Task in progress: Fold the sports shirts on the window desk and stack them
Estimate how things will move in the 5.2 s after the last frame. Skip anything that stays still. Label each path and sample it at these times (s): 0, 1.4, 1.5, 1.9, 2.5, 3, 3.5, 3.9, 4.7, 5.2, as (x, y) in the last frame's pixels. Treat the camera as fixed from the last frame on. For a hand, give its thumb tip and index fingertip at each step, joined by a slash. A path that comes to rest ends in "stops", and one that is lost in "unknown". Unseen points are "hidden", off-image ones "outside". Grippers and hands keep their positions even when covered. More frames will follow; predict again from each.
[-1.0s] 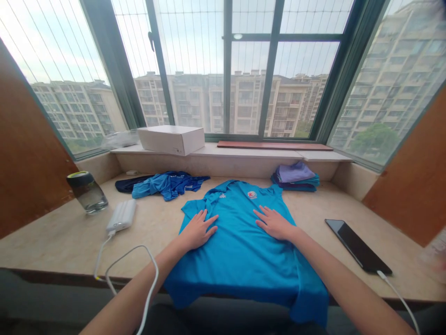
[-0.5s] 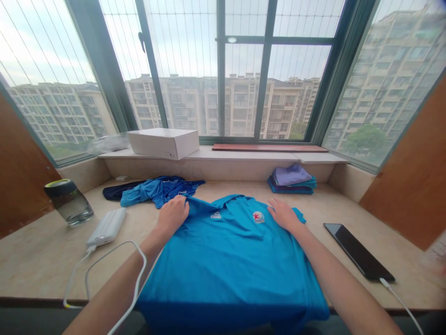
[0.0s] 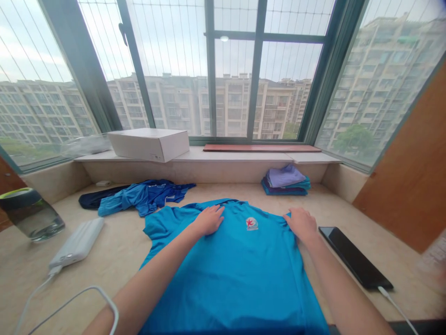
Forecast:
turquoise sports shirt: (229, 265) (224, 262) (226, 261) (225, 258) (228, 256) (224, 256) (221, 256) (222, 254) (217, 258) (215, 256)
left hand: (223, 218)/(225, 209) (226, 202)/(224, 204) (224, 202)/(222, 202) (223, 200)/(218, 196) (205, 212)/(204, 205) (185, 211)/(182, 205) (184, 210)/(181, 203) (183, 209)/(181, 204) (173, 209)/(171, 207) (152, 215)/(155, 215)
right hand: (286, 214)/(289, 212) (259, 208)/(257, 210) (270, 200)/(265, 200) (246, 232)/(245, 217) (274, 211)/(277, 208) (279, 202)/(273, 198) (247, 226)/(244, 217) (262, 199)/(260, 196) (242, 211)/(249, 202) (240, 213)/(243, 204)

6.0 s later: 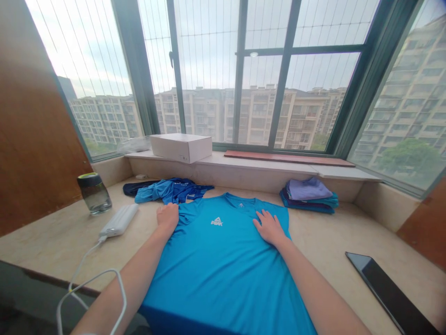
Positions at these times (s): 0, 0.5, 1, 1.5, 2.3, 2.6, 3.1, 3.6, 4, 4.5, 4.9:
turquoise sports shirt: (227, 259) (228, 262) (229, 263) (229, 261) (235, 258) (235, 258) (238, 253) (236, 253) (232, 256) (232, 259) (233, 262)
left hand: (175, 209)/(178, 213) (187, 193)/(187, 195) (210, 211)/(208, 212) (208, 214)/(206, 210) (222, 208)/(218, 202) (224, 206)/(219, 199) (224, 199)/(219, 192) (214, 220)/(218, 211) (163, 302)/(184, 275) (155, 303)/(173, 288) (160, 259)/(166, 262)
right hand: (254, 220)/(257, 212) (255, 220)/(257, 212) (255, 220)/(258, 212) (255, 220)/(258, 211) (262, 214)/(259, 209) (259, 220)/(260, 211) (257, 212)/(258, 204) (263, 216)/(262, 209) outside/(308, 333) outside (338, 309)/(327, 303)

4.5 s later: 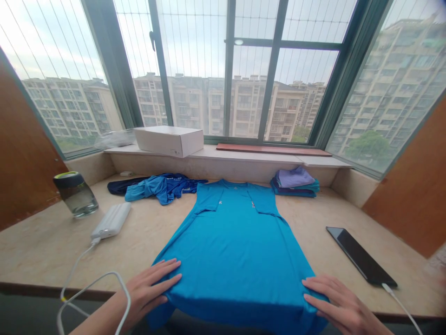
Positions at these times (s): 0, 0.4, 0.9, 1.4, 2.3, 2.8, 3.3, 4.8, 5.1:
turquoise sports shirt: (236, 244) (238, 246) (237, 229) (239, 248) (240, 225) (237, 226) (250, 230) (237, 253) (235, 253)
left hand: (165, 293)/(183, 277) (169, 252)/(174, 254) (185, 259)/(191, 239) (163, 274)/(163, 282) (201, 230)/(203, 221) (188, 245)/(194, 238) (171, 211)/(175, 211) (190, 211)/(198, 206) (192, 208)/(197, 206)
right hand: (321, 311)/(303, 300) (325, 268)/(316, 267) (294, 273)/(283, 248) (323, 281)/(328, 298) (287, 239)/(283, 231) (295, 252)/(284, 246) (327, 217)/(321, 213) (284, 213)/(277, 207) (277, 205)/(273, 206)

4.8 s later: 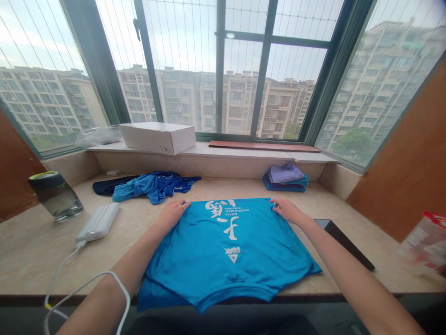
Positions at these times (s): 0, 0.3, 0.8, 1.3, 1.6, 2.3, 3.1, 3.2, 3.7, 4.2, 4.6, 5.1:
turquoise sports shirt: (230, 249) (229, 248) (227, 242) (216, 229) (211, 226) (232, 236) (232, 240) (234, 246) (230, 225) (234, 219) (242, 221) (239, 224)
left hand: (182, 210)/(190, 205) (184, 207)/(190, 205) (185, 200)/(190, 195) (186, 207)/(188, 202) (177, 211)/(178, 209) (189, 300)/(202, 276) (167, 279)/(181, 264) (176, 254)/(186, 243) (209, 202)/(215, 195) (209, 205)/(212, 201) (218, 219)/(221, 212) (210, 207)/(214, 204)
right hand: (275, 208)/(269, 203) (268, 201)/(265, 202) (267, 197)/(266, 191) (247, 210)/(243, 201) (231, 230)/(226, 219) (276, 308)/(258, 271) (294, 280)/(280, 277) (284, 253)/(274, 251) (244, 207)/(244, 201) (257, 202)/(252, 198) (258, 205)/(254, 197) (227, 238)/(219, 227)

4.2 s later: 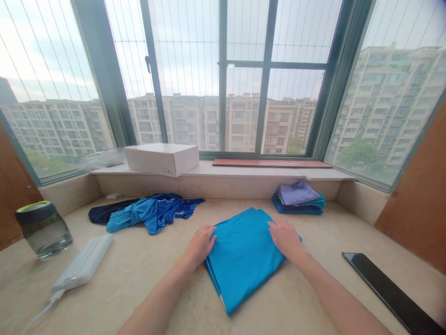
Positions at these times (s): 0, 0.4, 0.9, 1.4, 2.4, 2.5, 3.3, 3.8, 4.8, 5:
turquoise sports shirt: (244, 253) (254, 255) (251, 263) (250, 263) (250, 264) (250, 264) (248, 266) (237, 268) (235, 284) (234, 284)
left hand: (215, 236)/(218, 230) (225, 255)/(229, 245) (215, 238)/(220, 234) (210, 235)/(214, 229) (209, 236)/(218, 230) (210, 237)/(218, 228) (213, 232)/(216, 236) (207, 225)/(210, 221) (220, 244)/(218, 231) (220, 243)/(217, 230)
right hand: (270, 230)/(264, 224) (271, 234)/(266, 223) (238, 286)/(227, 268) (238, 284)/(228, 277) (243, 277)/(236, 274) (253, 257)/(246, 255) (235, 300)/(228, 294) (238, 322)/(222, 292) (249, 243)/(247, 231) (246, 251)/(245, 238)

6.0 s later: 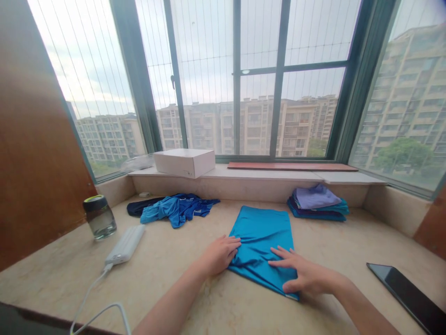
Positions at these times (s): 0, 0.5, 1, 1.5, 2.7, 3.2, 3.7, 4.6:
turquoise sports shirt: (263, 247) (257, 238) (259, 231) (255, 255) (260, 250) (262, 260) (246, 258) (243, 276)
left hand: (238, 253)/(246, 248) (237, 250)/(248, 243) (236, 253)/(248, 245) (237, 243)/(236, 234) (251, 248)/(244, 247) (255, 266)/(261, 260) (241, 241)/(242, 240) (249, 259)/(256, 252)
right hand: (284, 296)/(269, 265) (278, 269)/(267, 264) (280, 239)/(277, 246) (277, 251)/(274, 238) (287, 246)/(287, 240) (285, 237)/(280, 230) (248, 293)/(233, 283) (256, 307)/(242, 282)

